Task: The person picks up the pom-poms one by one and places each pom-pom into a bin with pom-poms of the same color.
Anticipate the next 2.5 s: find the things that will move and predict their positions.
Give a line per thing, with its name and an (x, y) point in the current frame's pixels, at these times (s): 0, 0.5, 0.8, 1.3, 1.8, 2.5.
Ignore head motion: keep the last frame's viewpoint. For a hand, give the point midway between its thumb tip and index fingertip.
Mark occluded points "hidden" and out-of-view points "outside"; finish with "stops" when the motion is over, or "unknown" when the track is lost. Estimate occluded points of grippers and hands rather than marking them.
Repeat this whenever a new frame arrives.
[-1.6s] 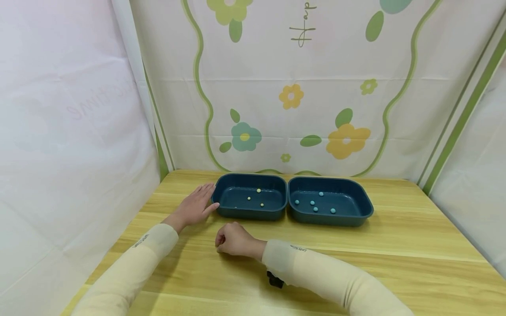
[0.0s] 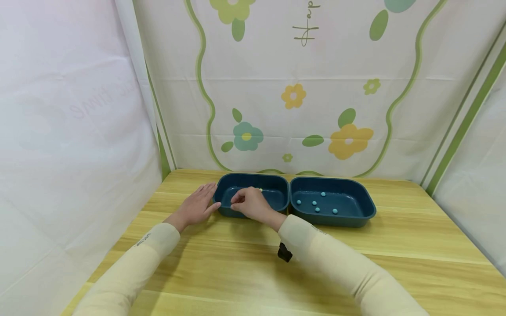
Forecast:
small yellow pom-pom: (232, 205) (248, 188) (251, 187) (255, 190) (255, 190) (257, 202)
right hand: (230, 207) (246, 189) (250, 187) (254, 190) stops

